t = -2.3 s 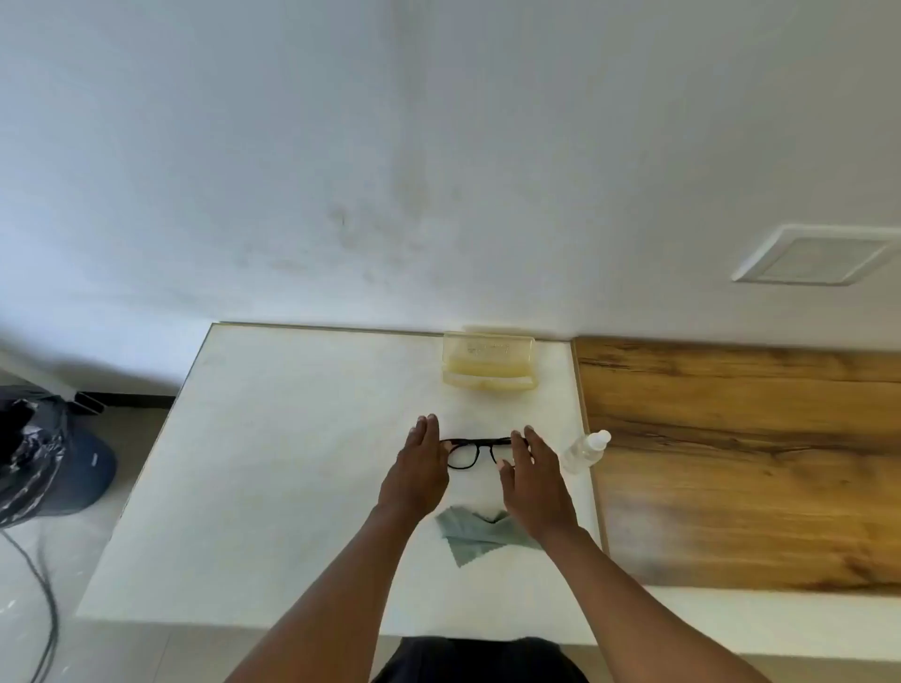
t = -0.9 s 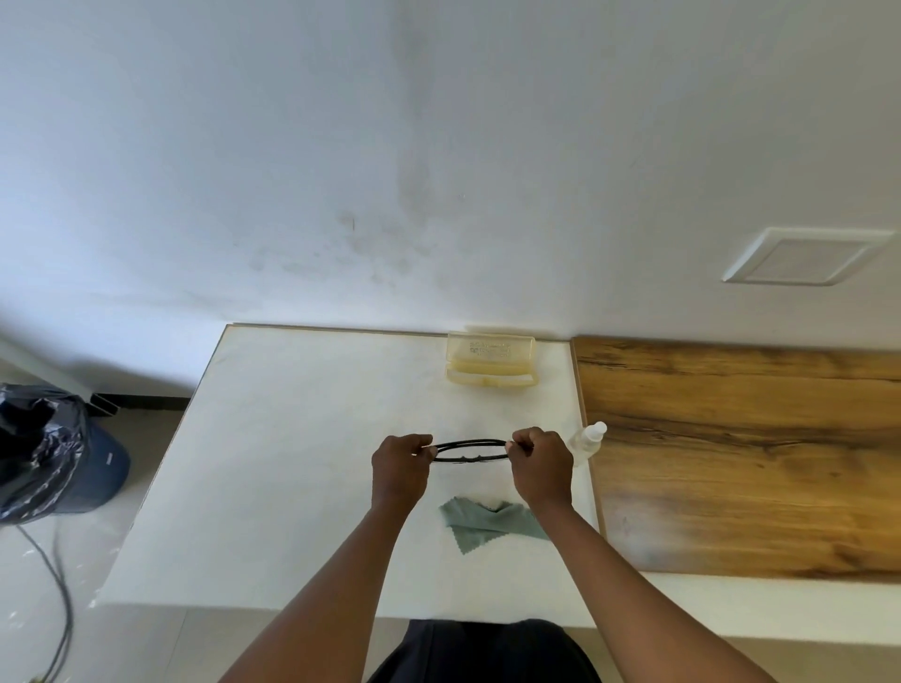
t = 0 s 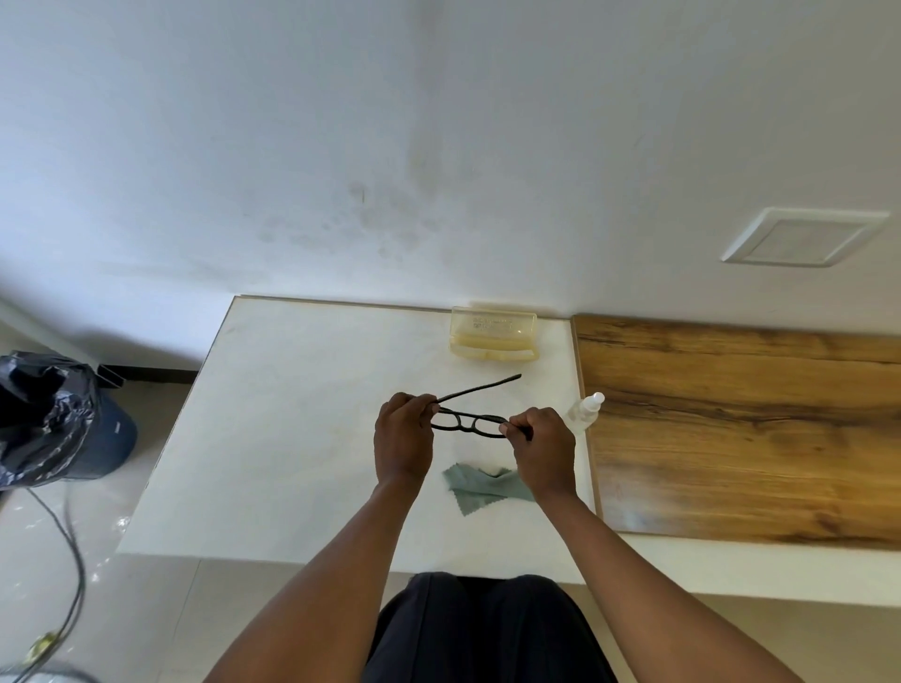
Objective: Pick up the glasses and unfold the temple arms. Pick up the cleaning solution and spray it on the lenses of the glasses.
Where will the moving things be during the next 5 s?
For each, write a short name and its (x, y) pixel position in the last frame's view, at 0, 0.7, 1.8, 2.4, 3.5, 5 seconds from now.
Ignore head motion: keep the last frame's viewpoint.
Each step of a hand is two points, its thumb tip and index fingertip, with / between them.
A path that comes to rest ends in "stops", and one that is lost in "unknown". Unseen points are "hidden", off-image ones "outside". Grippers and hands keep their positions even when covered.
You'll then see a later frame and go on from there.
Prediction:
black-framed glasses: (469, 421) (469, 426) (468, 419) (491, 405) (488, 390) (495, 377)
small clear spray bottle: (584, 413) (584, 413) (584, 413) (584, 413) (584, 413) (549, 438)
left hand: (428, 404)/(432, 399) (417, 407)/(418, 401) (416, 399)/(420, 397) (436, 396)/(441, 377) (437, 386)/(444, 377) (446, 385)/(452, 374)
right hand: (507, 427)/(512, 429) (505, 429)/(509, 429) (526, 390)/(521, 392) (543, 371)/(541, 371) (547, 380)/(534, 388) (544, 424)/(560, 398)

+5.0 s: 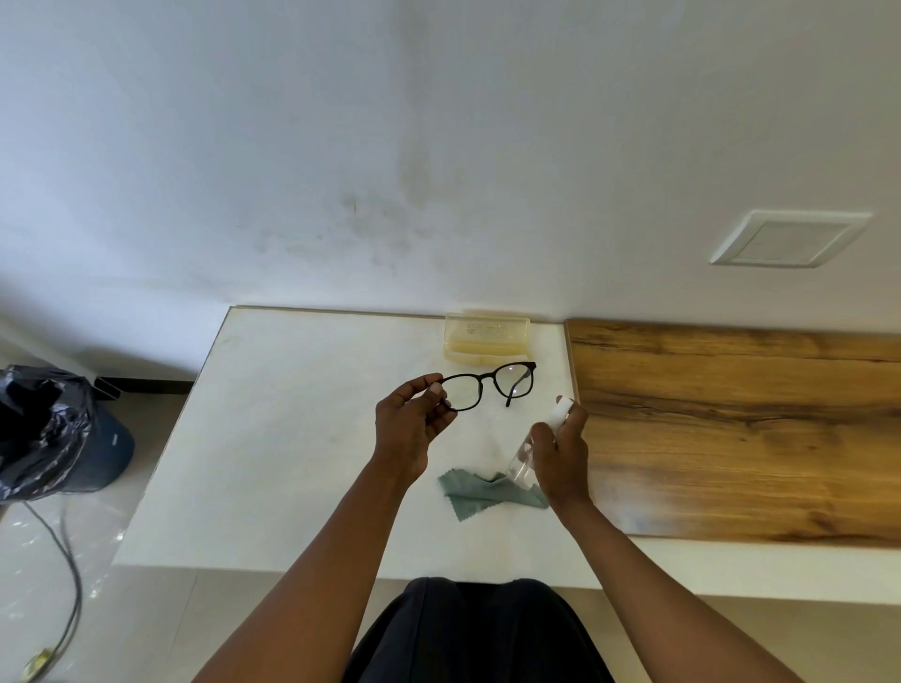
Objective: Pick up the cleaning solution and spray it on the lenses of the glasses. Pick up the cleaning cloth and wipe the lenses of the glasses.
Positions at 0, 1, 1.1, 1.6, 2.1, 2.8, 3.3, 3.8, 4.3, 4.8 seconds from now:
small clear spray bottle: (542, 441) (484, 417) (481, 417) (488, 412) (532, 403) (557, 413) (575, 429) stops
right hand: (537, 427)/(552, 401) (475, 427)/(476, 383) (475, 426)/(476, 382) (486, 419)/(486, 379) (525, 416)/(531, 373) (541, 431)/(556, 379) (561, 440)/(586, 401) (570, 433)/(593, 405) (562, 402)/(573, 391) (515, 481)/(528, 474)

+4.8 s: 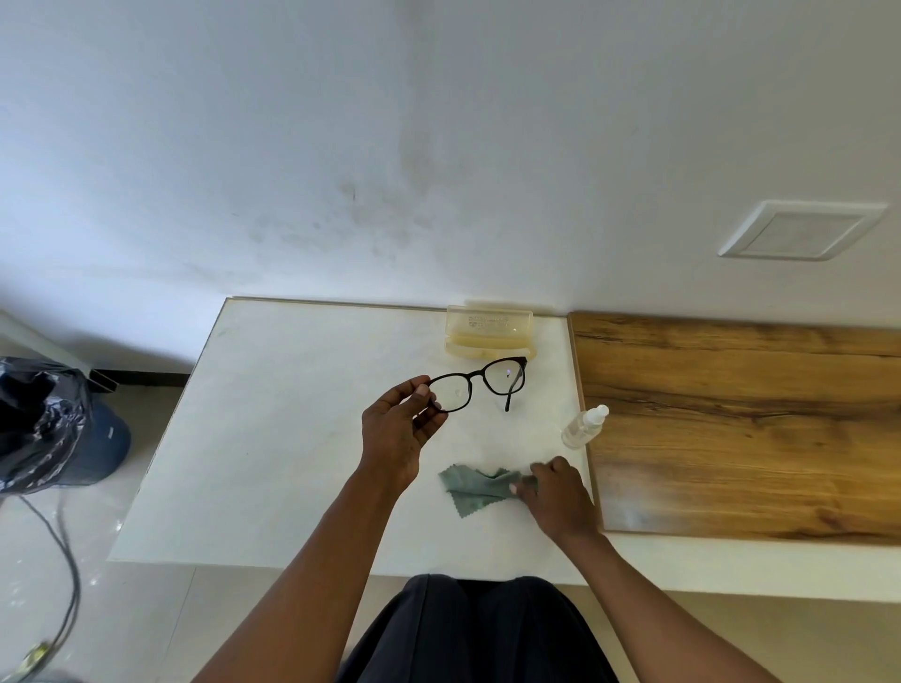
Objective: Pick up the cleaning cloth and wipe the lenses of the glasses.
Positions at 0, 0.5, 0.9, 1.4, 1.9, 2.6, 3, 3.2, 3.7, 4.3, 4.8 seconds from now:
black-framed glasses: (477, 380) (483, 382) (487, 378) (497, 374) (499, 369) (502, 370) (502, 367) (502, 368) stops
gray-green cleaning cloth: (483, 487) (477, 483) (490, 444) (469, 426) (474, 420) (476, 415) (478, 405) (482, 396) (478, 409) (479, 391) (481, 414)
left hand: (426, 390)/(432, 381) (431, 392)/(436, 382) (436, 389)/(441, 378) (446, 391)/(452, 382) (447, 383)/(453, 373) (450, 380)/(457, 369) (448, 378)/(456, 369) (447, 377)/(455, 368) (439, 379)/(449, 369) (444, 384)/(457, 373) (440, 384)/(450, 373)
right hand: (518, 478)/(531, 470) (511, 475)/(517, 483) (484, 417)/(497, 427) (476, 383)/(480, 387) (498, 411)/(495, 377) (495, 411)/(494, 379) (500, 415)/(492, 361) (501, 416)/(485, 361) (499, 430)/(472, 380) (494, 416)/(473, 367) (505, 429)/(475, 383)

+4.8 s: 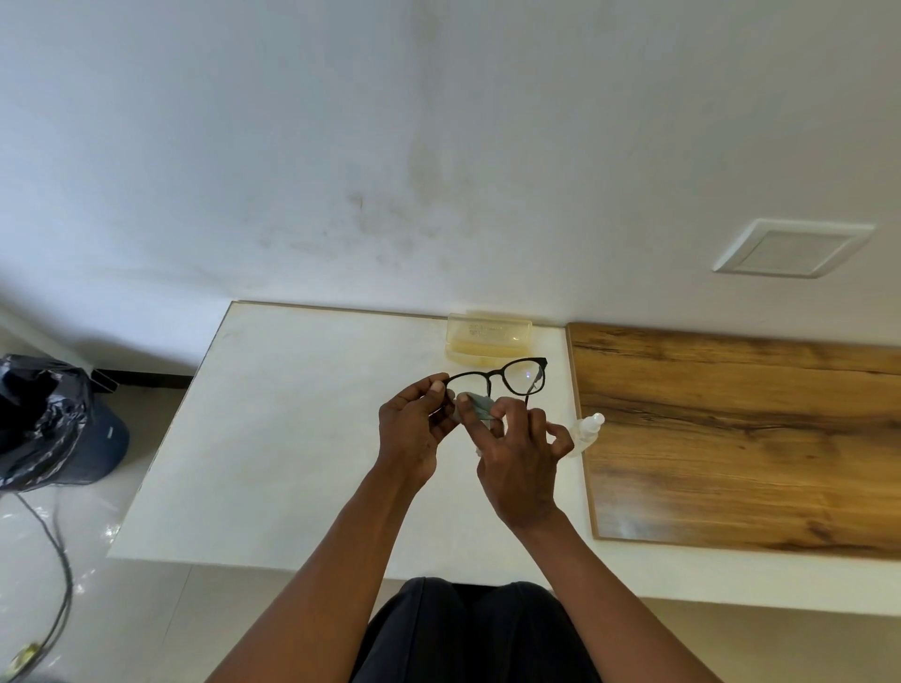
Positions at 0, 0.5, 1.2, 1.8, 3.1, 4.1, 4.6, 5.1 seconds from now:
black-framed glasses: (496, 377) (498, 378) (492, 383) (495, 386) (491, 388) (484, 388) stops
gray-green cleaning cloth: (481, 411) (492, 394) (483, 415) (474, 399) (472, 405) (509, 413) (526, 444) (524, 445)
left hand: (440, 388)/(450, 378) (441, 390)/(453, 382) (439, 393)/(449, 384) (442, 397)/(454, 387) (438, 397)/(449, 388) (428, 393)/(441, 385) (425, 397)/(435, 386) (434, 398)/(435, 389)
right hand: (503, 434)/(475, 388) (506, 430)/(490, 374) (502, 451)/(478, 396) (485, 432)/(464, 383) (490, 440)/(460, 390) (534, 417)/(523, 378) (546, 416)/(548, 400) (536, 415)/(537, 422)

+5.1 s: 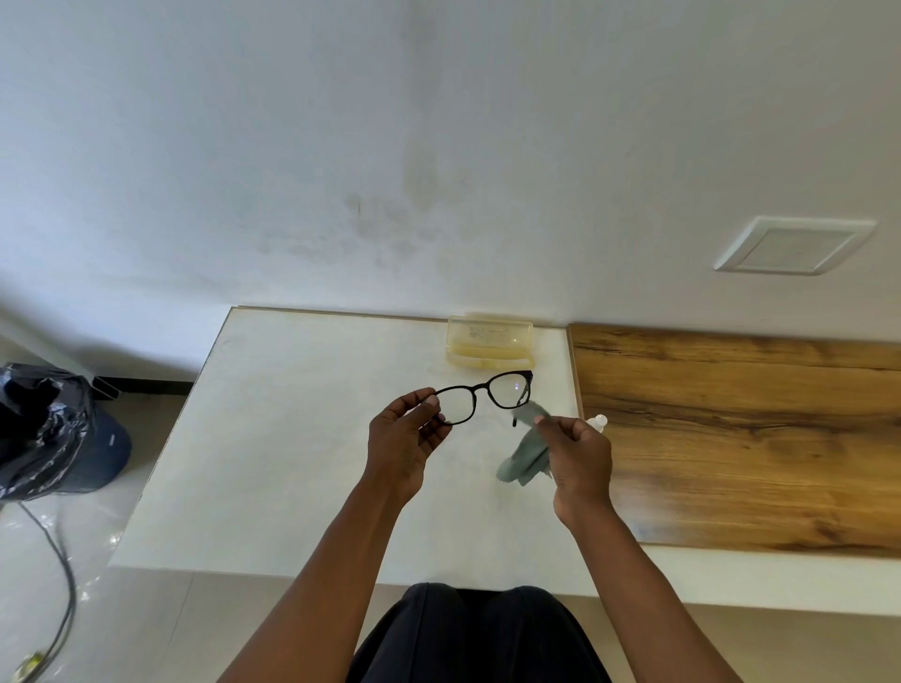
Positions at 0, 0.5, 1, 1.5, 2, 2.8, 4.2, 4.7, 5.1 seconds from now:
gray-green cleaning cloth: (527, 448) (524, 408) (521, 401) (514, 394) (530, 393) (531, 411) (527, 391) (508, 416) (532, 398)
right hand: (538, 418)/(539, 425) (530, 400)/(531, 390) (532, 447)/(523, 404) (531, 449)/(508, 393) (542, 454)/(528, 392) (548, 467)/(525, 403) (542, 450)/(520, 387) (531, 466)/(505, 407) (546, 454)/(524, 391)

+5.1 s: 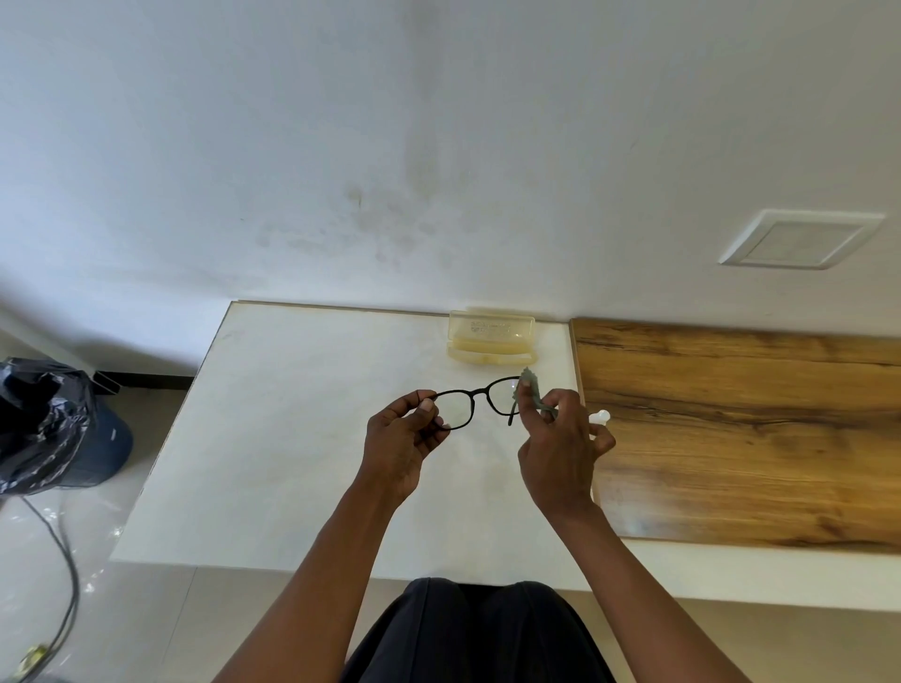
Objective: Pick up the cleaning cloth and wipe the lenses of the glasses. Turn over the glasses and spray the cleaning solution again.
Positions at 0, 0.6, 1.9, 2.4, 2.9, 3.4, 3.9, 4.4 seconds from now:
gray-green cleaning cloth: (534, 393) (516, 418) (537, 414) (511, 399) (528, 409) (540, 407) (506, 480) (512, 480)
right hand: (548, 450)/(526, 386) (542, 467)/(514, 404) (556, 473)/(532, 404) (536, 449)/(506, 388) (563, 447)/(527, 398) (546, 449)/(534, 397) (522, 470)/(517, 451) (536, 429)/(538, 432)

